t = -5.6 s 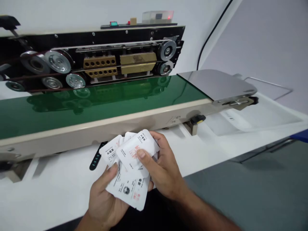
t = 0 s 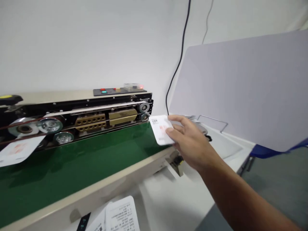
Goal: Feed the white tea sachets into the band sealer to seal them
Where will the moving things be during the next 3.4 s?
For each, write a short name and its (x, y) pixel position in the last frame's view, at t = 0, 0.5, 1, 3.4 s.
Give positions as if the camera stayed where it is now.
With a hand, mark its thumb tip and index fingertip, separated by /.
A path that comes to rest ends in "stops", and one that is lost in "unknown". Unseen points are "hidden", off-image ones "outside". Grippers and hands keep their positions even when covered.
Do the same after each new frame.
white tea sachet: (162, 130) (154, 114) (137, 129) (137, 129)
white tea sachet: hidden hidden (114, 227) (136, 126)
right hand: (166, 129)/(167, 120) (152, 110)/(154, 114) (126, 224)/(132, 183) outside/(138, 226)

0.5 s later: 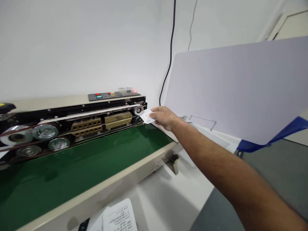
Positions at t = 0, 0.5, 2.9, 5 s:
white tea sachet: (147, 116) (132, 131) (132, 131) hidden
white tea sachet: hidden (113, 229) (130, 128) (130, 128)
white tea sachet: hidden hidden outside (150, 118)
right hand: (146, 112)/(148, 116) (124, 223)/(129, 183) outside/(136, 223) (151, 112)/(153, 108)

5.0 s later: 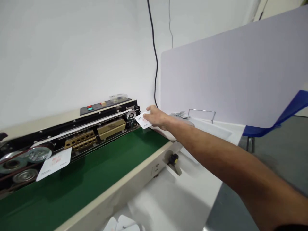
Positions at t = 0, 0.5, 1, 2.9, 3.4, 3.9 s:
white tea sachet: (143, 120) (132, 124) (23, 183) stops
white tea sachet: hidden hidden hidden (140, 120) (129, 127) (129, 127)
right hand: (143, 114)/(145, 109) (134, 112)/(139, 109) outside/(134, 221) (140, 117)/(141, 117) (129, 163)/(133, 150) outside/(128, 228)

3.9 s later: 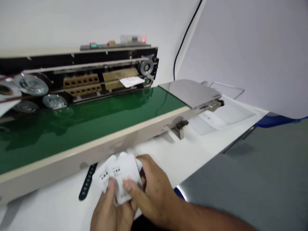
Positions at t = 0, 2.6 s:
white tea sachet: (126, 178) (138, 80)
left hand: (119, 179)/(116, 162) (115, 177)/(110, 164)
right hand: (128, 182)/(131, 168) (143, 151)/(150, 132)

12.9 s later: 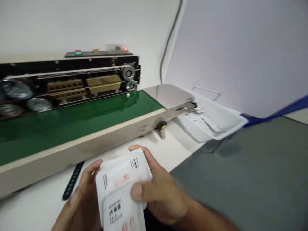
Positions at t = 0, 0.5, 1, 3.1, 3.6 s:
stack of white tea sachets: (123, 191) (98, 225) (102, 205) hidden hidden
white tea sachet: hidden hidden (105, 204) (142, 81) (122, 77)
left hand: (78, 181)/(97, 163) outside/(102, 191) (94, 203)/(96, 176) unknown
right hand: (134, 202)/(132, 154) outside/(111, 176) (110, 188)/(125, 167) (143, 78)/(146, 76) (124, 108)/(130, 97)

